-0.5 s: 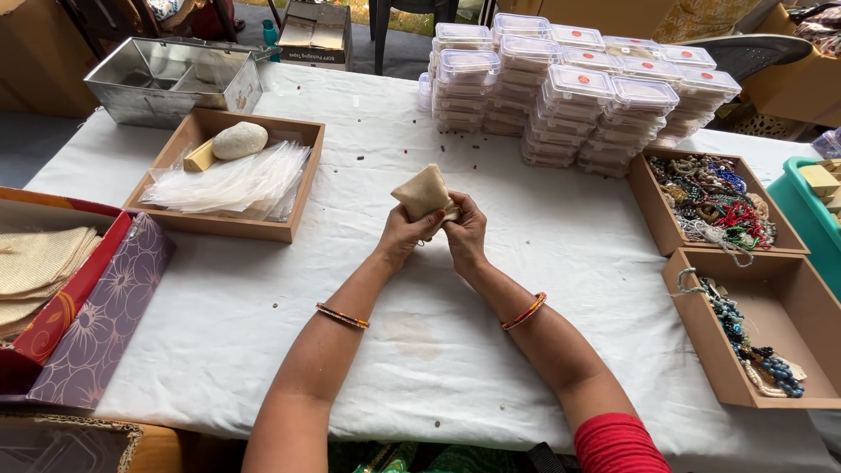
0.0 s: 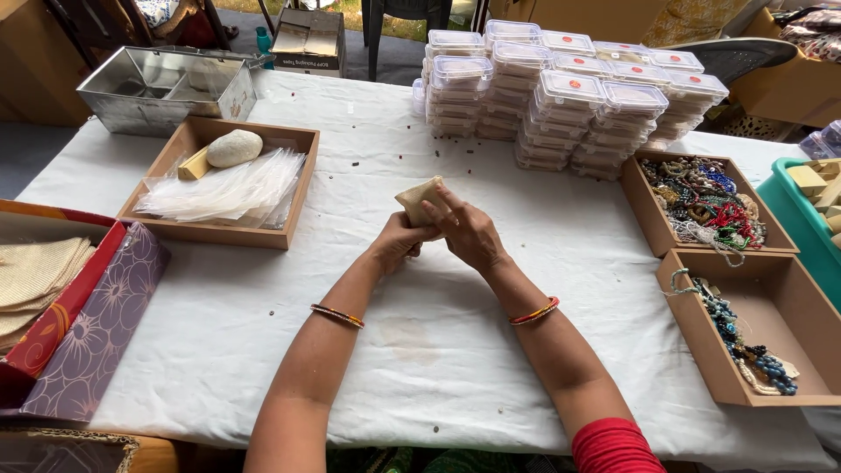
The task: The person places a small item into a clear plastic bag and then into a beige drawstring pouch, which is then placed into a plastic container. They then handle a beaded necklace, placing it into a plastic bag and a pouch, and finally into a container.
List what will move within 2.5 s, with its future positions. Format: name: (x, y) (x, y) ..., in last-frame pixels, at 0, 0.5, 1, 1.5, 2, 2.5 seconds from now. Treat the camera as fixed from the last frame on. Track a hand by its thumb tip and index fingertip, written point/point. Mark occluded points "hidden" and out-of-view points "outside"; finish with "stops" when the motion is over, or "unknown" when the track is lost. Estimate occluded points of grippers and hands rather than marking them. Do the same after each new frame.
beige drawstring pouch: (422, 205) (428, 194) (423, 224) (424, 218) (425, 216) (425, 211)
left hand: (442, 227)/(434, 229) (425, 202)/(425, 215) (414, 227)/(405, 240) (409, 229)/(406, 226) (417, 223)/(417, 209) (421, 230)/(420, 225)
right hand: (438, 217)/(428, 197) (445, 213)/(436, 191) (439, 225)/(426, 218) (446, 230)/(449, 226) (418, 237)/(419, 223) (427, 237)/(426, 232)

